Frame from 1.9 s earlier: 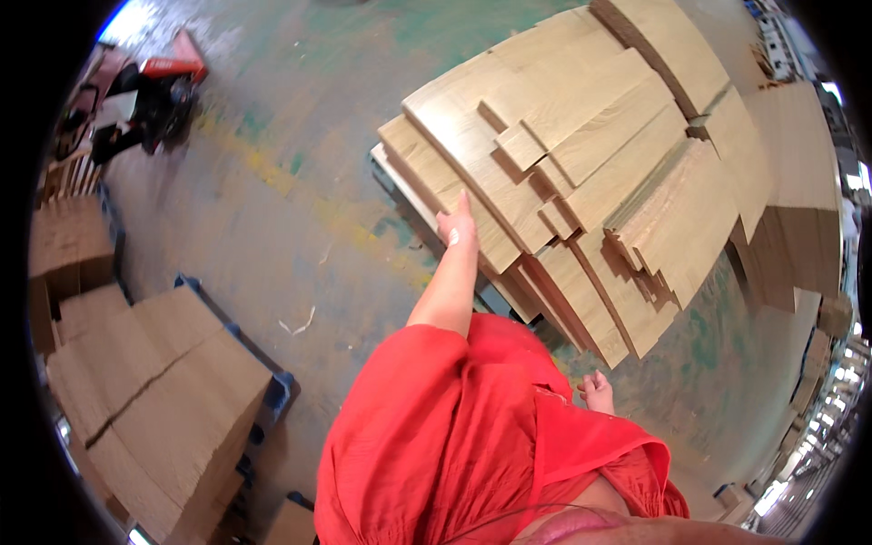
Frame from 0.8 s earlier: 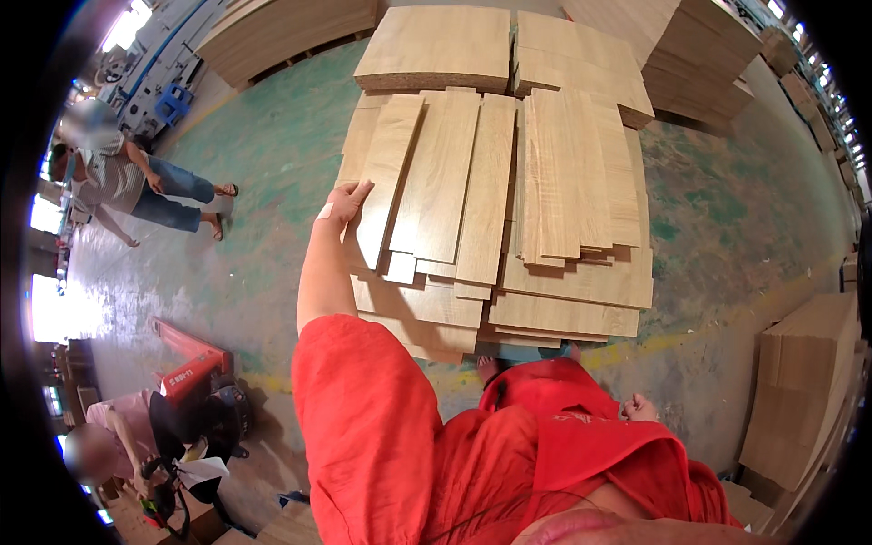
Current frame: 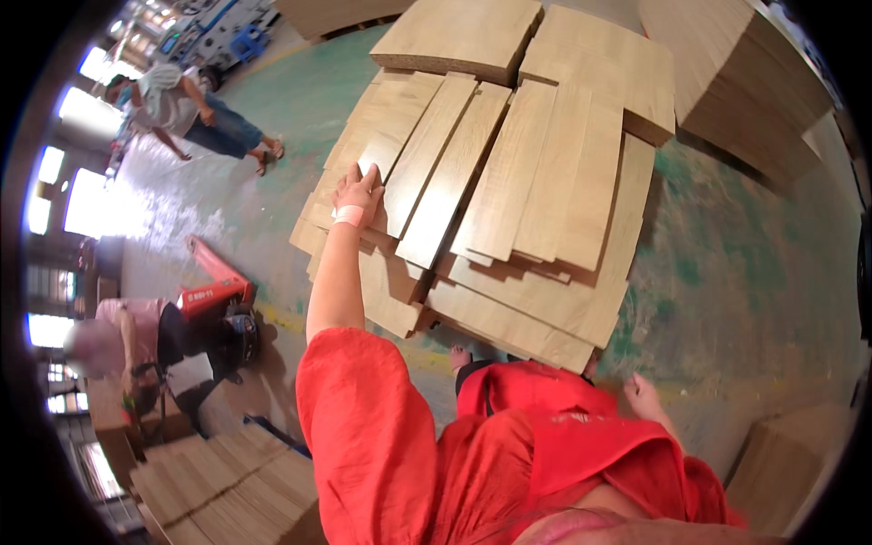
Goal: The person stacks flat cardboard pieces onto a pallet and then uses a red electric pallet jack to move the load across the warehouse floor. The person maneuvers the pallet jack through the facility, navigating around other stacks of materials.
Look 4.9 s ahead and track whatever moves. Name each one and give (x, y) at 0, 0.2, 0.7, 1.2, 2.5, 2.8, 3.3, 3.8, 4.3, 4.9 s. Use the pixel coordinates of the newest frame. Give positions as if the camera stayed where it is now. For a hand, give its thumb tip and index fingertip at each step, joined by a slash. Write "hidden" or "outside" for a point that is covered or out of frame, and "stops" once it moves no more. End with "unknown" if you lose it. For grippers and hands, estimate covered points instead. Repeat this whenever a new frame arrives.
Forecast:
long light oak board: (391, 132) (347, 90) stops
left hand: (380, 192)/(372, 166) (381, 192)/(366, 175) (367, 230)/(371, 233) (436, 317)/(423, 314) (581, 301)/(558, 323) (621, 313)/(607, 332) (657, 310)/(657, 315) (658, 326)/(659, 324) stops
right hand: (626, 390)/(631, 378) (676, 385)/(681, 370) (671, 316)/(672, 301) (680, 236)/(672, 225) (521, 120)/(509, 108) (514, 112)/(500, 101) (506, 112)/(491, 99) stops

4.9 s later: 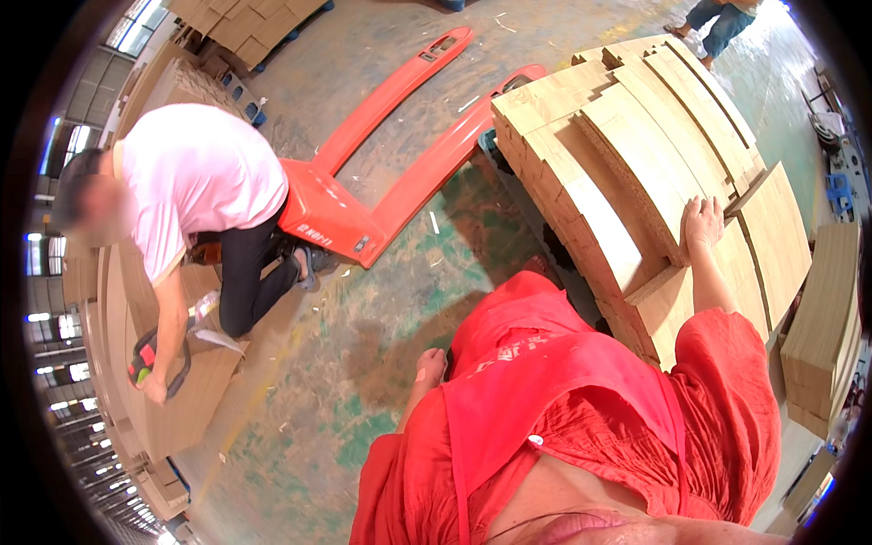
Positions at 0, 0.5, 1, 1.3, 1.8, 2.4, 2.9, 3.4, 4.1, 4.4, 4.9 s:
left hand: (442, 349)/(441, 349) (447, 351)/(449, 353) (456, 356)/(454, 356) (452, 355)/(454, 361) (426, 292)/(429, 299) (372, 174)/(373, 183) (367, 80)/(367, 87) (464, 29)/(459, 36) (547, 54)/(544, 60) (528, 46)/(529, 53) (515, 33)/(523, 42)
right hand: (696, 198)/(708, 197) (697, 196)/(711, 196) (698, 196)/(711, 195) (699, 198)/(712, 197) (701, 219)/(713, 217) (663, 121)/(681, 124) (539, 103)/(561, 106) (545, 81)/(564, 89) (475, 64)/(484, 78) (480, 84)/(489, 99) (505, 144)/(517, 160)

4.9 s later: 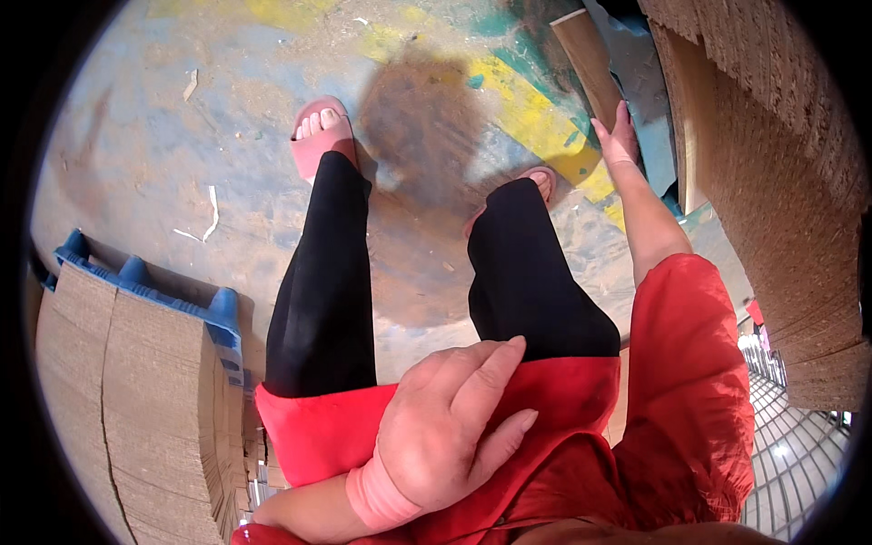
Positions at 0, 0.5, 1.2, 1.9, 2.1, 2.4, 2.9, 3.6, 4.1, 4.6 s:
narrow light wood strip: (594, 75) (564, 108) (551, 156) (579, 208) (604, 209) (602, 205) (596, 216) (597, 223) (592, 302) (621, 280)
left hand: (517, 411)/(517, 338) (521, 371)/(516, 321) (488, 402)/(494, 350) (459, 400)/(468, 361) (442, 388)/(454, 353) (460, 378)/(474, 344) (447, 347)/(458, 313) (438, 356)/(439, 324) (434, 362)/(429, 332) (423, 369)/(419, 342)
right hand: (585, 120)/(619, 98) (574, 170)/(592, 132) (565, 135)/(553, 156) (531, 215)/(567, 219) (561, 234)/(591, 231) (545, 227)/(576, 224) (532, 230)/(561, 229) (532, 226)/(557, 233) (539, 316)/(561, 317) (570, 282)/(562, 269)

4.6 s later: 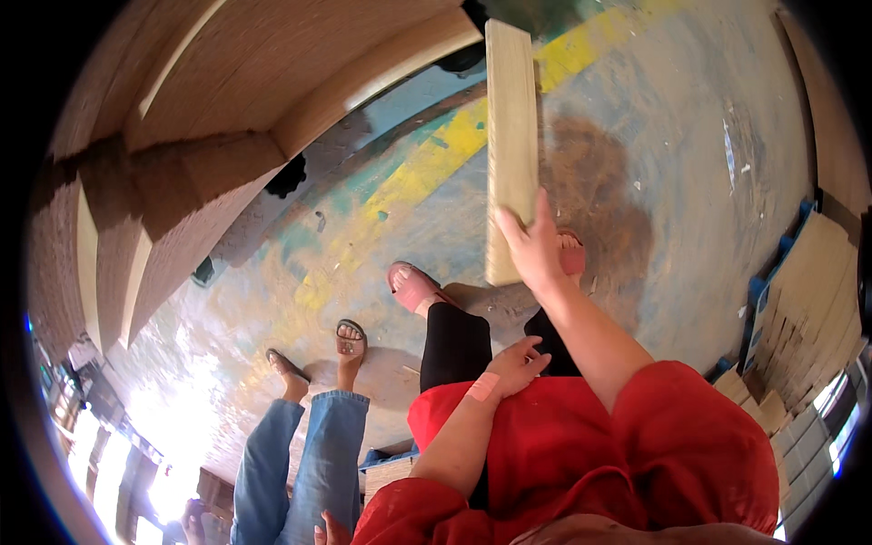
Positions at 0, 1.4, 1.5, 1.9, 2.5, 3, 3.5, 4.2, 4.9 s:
narrow light wood strip: (511, 153) (190, 194) (202, 183) (169, 238) (175, 222) (168, 244) (154, 255) (157, 266) (157, 264)
left hand: (544, 359)/(539, 341) (350, 326)/(367, 303) (264, 330)/(293, 296) (111, 290)/(178, 263) (122, 270)/(189, 240) (107, 260)/(159, 261) (111, 288)/(154, 281) (125, 292)/(152, 271) (84, 283)/(104, 257)
right hand: (498, 212)/(530, 191) (127, 159)/(167, 126) (140, 150)/(172, 117) (157, 111)/(198, 84) (167, 108)/(215, 74) (160, 156)/(221, 111) (159, 113)/(247, 23) (154, 139)/(257, 29) (239, 305)/(369, 166)

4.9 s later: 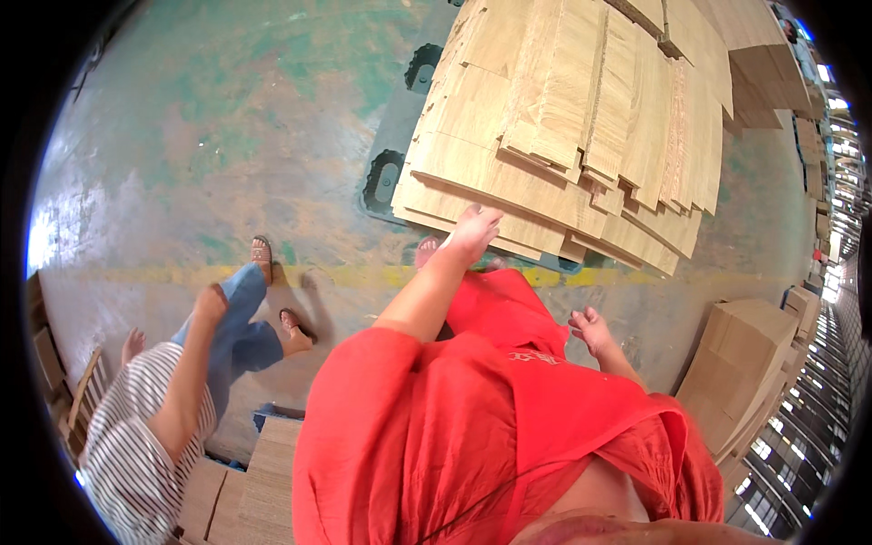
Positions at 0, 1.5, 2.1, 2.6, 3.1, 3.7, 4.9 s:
left hand: (496, 211)/(494, 210) (482, 229)/(489, 193) (506, 205)/(496, 200) (449, 251)/(441, 240) (451, 333)/(439, 325) (456, 346)/(441, 339) (588, 292)/(590, 277)
right hand: (573, 312)/(583, 306) (561, 351)/(558, 360) (532, 365)/(528, 372) (685, 280)/(672, 269) (685, 228)/(666, 217) (657, 247)/(637, 241) (686, 196)/(659, 182)

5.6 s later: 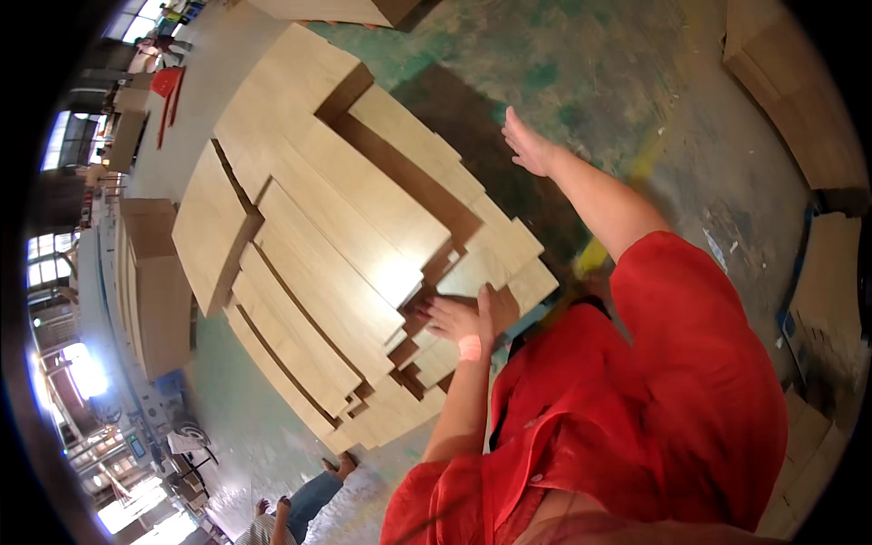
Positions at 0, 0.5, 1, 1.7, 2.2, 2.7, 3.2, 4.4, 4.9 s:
left hand: (487, 291)/(427, 303) (475, 299)/(423, 335) (481, 283)/(439, 323) (492, 278)/(481, 315) (487, 266)/(436, 298) (480, 280)/(418, 316) (478, 284)/(426, 330) (513, 161)/(488, 173) (401, 104)/(419, 98)
right hand: (508, 105)/(506, 122) (445, 103)/(443, 125) (377, 106)/(382, 114) (435, 98)/(426, 123) (443, 157)/(432, 173) (486, 215)/(481, 235) (515, 217)/(512, 229) (608, 78)/(612, 85) (435, 8)/(448, 32)

